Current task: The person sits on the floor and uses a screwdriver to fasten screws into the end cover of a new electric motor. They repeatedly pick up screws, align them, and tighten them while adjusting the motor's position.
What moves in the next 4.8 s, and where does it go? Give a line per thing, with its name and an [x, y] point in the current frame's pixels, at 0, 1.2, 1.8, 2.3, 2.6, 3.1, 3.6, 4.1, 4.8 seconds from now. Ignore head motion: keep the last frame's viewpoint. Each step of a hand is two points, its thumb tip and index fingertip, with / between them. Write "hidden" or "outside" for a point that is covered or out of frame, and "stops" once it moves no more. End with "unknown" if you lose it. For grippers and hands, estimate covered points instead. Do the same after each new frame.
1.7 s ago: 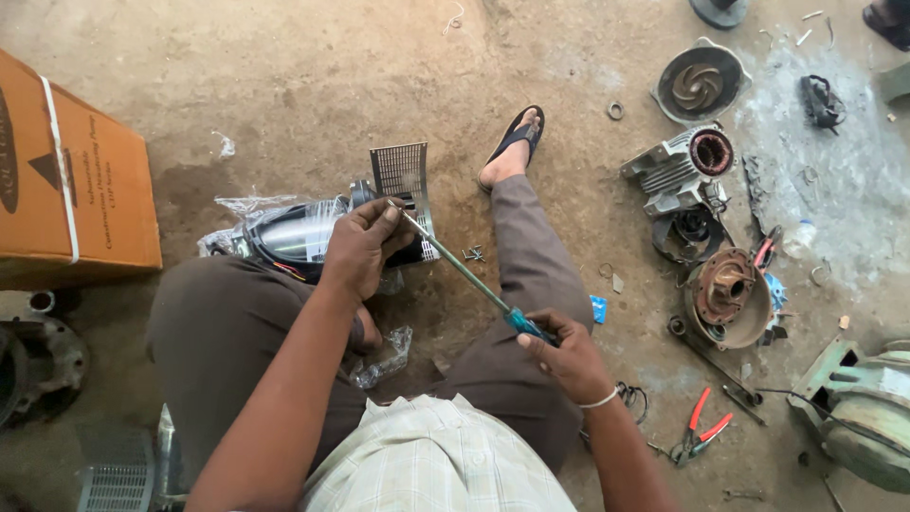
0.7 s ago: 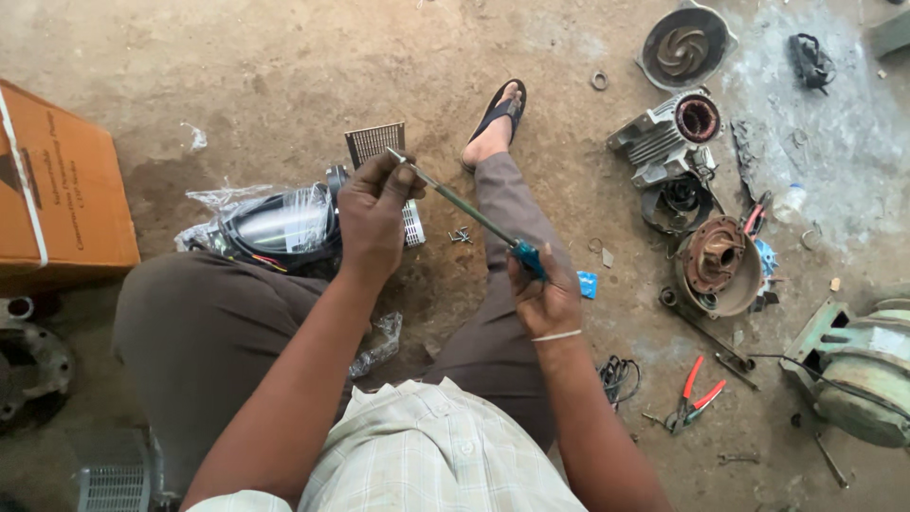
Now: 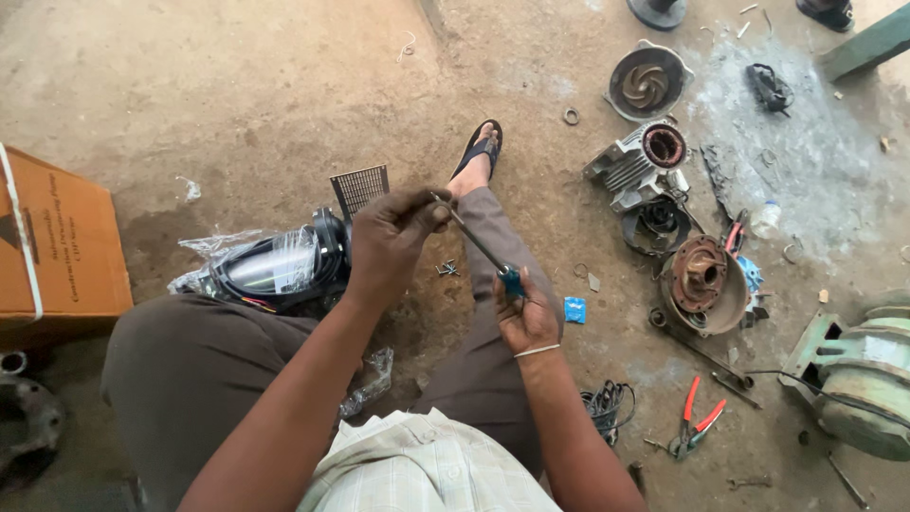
screwdriver with teal handle: [483, 250] [519, 237] [513, 248] [504, 247] [503, 248] [499, 233] [476, 205] [450, 189] [403, 195]
perforated metal strainer cover: [363, 189] [374, 200] [390, 246] [383, 239] stops
small silver screw: [435, 196] [513, 208] [498, 234] [478, 229] [475, 234] [444, 229] [394, 244] [380, 231] [358, 225]
left hand: [441, 208]/[446, 194] [361, 194]/[359, 157] [368, 235]/[371, 231] [378, 260]/[377, 258] [378, 269]/[375, 258] [374, 280]/[375, 260] stops
right hand: [526, 271]/[513, 273] [534, 241]/[519, 241] [533, 246]/[518, 242] [531, 246]/[519, 244] [531, 246]/[519, 243] [545, 224]/[538, 224] [508, 174]/[529, 157] [467, 170]/[492, 135] [413, 189]/[426, 148]

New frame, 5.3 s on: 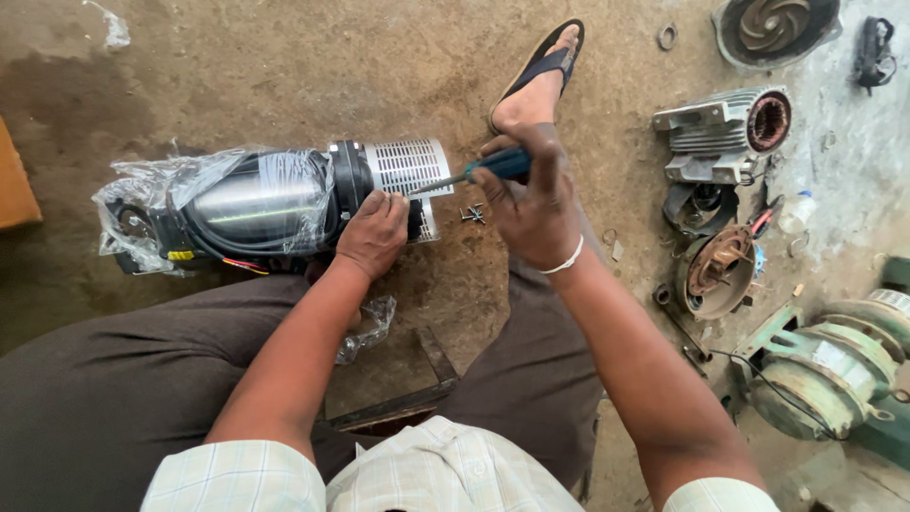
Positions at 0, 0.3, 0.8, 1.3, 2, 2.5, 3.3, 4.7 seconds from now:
screwdriver with teal handle: [472, 174] [445, 195] [432, 210] [442, 217] [427, 201] [461, 211] [475, 210] [466, 196]
perforated metal strainer cover: [408, 169] [411, 166] [420, 165] [425, 167] [424, 162] [436, 167] stops
left hand: [396, 220]/[399, 196] [401, 217]/[402, 197] [409, 216]/[409, 191] [419, 220]/[416, 193] [418, 216]/[418, 190] [430, 224]/[427, 198] [435, 226]/[431, 201] [437, 228]/[432, 201]
right hand: [477, 170]/[510, 128] [458, 215]/[469, 185] [461, 245]/[469, 229] [474, 239]/[485, 227] [457, 225]/[470, 217] [491, 235]/[498, 224] [491, 219]/[524, 228] [508, 223]/[512, 199]

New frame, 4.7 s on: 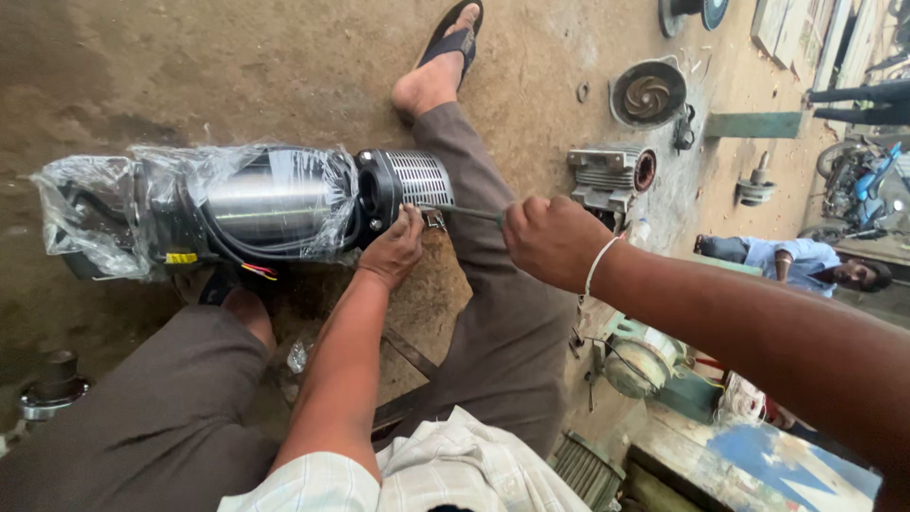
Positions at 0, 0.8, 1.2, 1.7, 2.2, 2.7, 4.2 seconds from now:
right hand: [527, 242]/[529, 223] [505, 219]/[516, 224] [509, 231]/[532, 244] [517, 242]/[533, 243] [531, 242]/[532, 228] [529, 240]/[525, 211] [528, 235]/[529, 213]

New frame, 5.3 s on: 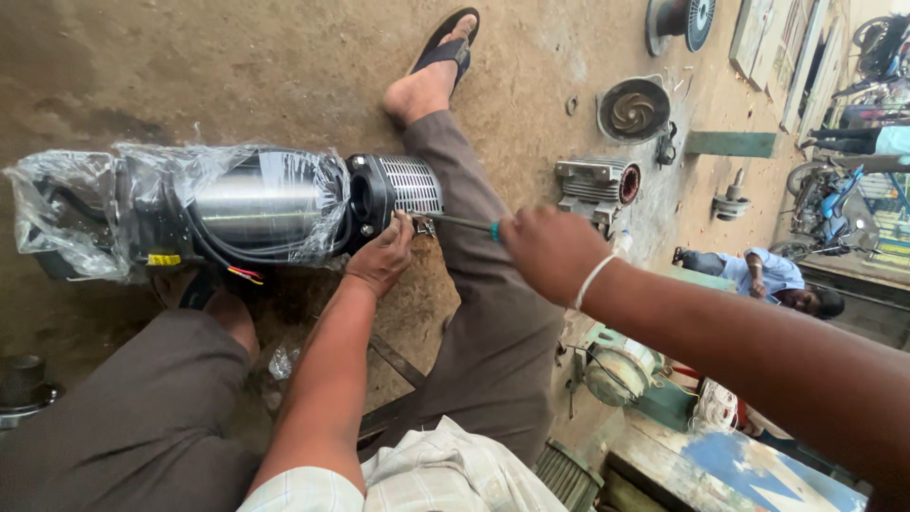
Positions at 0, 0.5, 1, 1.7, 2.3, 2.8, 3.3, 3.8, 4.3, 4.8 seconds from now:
right hand: [521, 246]/[520, 227] [521, 239]/[516, 220] [525, 251]/[515, 223] [504, 253]/[517, 245] [491, 232]/[510, 246] [504, 235]/[518, 252] [497, 264]/[509, 246] [508, 227]/[509, 238] [507, 249]/[512, 255] [500, 253]/[506, 231]

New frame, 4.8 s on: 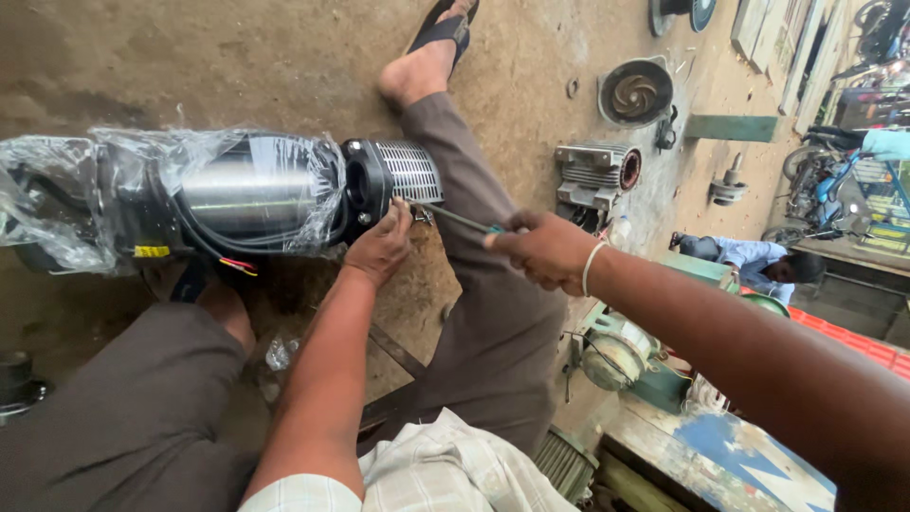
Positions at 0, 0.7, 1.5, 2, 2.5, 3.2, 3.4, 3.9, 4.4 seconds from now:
screwdriver with teal handle: [482, 228] [482, 209] [483, 229] [482, 215] [483, 208] [486, 223] [484, 218] [481, 212] [511, 226]
perforated metal strainer cover: [409, 172] [409, 171] [411, 174] [412, 173] [412, 172] [411, 173] [410, 173] [409, 171] [390, 167]
left hand: [396, 231]/[396, 203] [400, 234]/[395, 206] [401, 236]/[394, 211] [404, 234]/[398, 208] [401, 233]/[397, 208] [401, 235]/[395, 211] [400, 237]/[395, 212] [395, 230]/[393, 203] [376, 225]/[383, 195]
right hand: [501, 241]/[508, 219] [518, 232]/[506, 202] [508, 235]/[518, 228] [519, 245]/[511, 214] [525, 236]/[506, 201] [510, 244]/[518, 225] [499, 222]/[503, 224] [490, 216]/[494, 204] [465, 217]/[470, 220]

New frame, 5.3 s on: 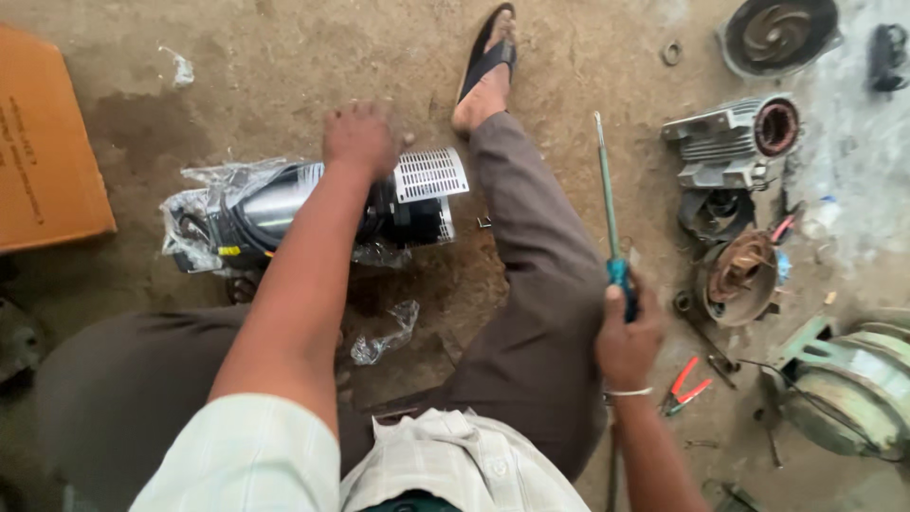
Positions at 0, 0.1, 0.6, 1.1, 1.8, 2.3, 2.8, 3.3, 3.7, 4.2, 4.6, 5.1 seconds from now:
screwdriver with teal handle: [611, 228] [601, 207] [620, 200] [681, 229] [594, 212] [604, 225] [599, 239] [599, 239] [599, 239] [599, 239] hidden hidden
plastic-wrapped steel pump motor: [277, 213] [280, 210] [292, 230] [309, 265] [287, 267] [286, 267] [278, 260] [296, 258] [320, 251] [323, 293] [318, 292] [324, 299]
perforated metal strainer cover: [431, 175] [428, 178] [426, 198] [430, 230] [412, 236] [406, 235] [407, 234] [416, 229] [421, 237] [428, 277] [430, 281] [443, 279]
small silver screw: [597, 119] [589, 110] [592, 111] [587, 158] [583, 193] [579, 184] [576, 175] [576, 175] [576, 175] hidden hidden hidden
left hand: [406, 140]/[385, 110] [408, 121]/[366, 99] [375, 181]/[374, 180] [393, 244]/[393, 227] [378, 275]/[382, 248] [380, 299]/[358, 248] [364, 302]/[350, 247] [372, 284]/[360, 246] [382, 266]/[380, 267] [396, 341]/[388, 343] [389, 322]/[382, 326] [435, 263]/[427, 240]
right hand: [613, 284]/[625, 266] [594, 290]/[612, 273] [595, 278]/[614, 262] [646, 286]/[645, 271] [527, 252]/[523, 239] [511, 247]/[515, 239] [550, 320]/[552, 315] [567, 359]/[568, 353] [583, 376]/[582, 372] [641, 272]/[640, 265] [523, 277]/[525, 263] [538, 263]/[535, 252]

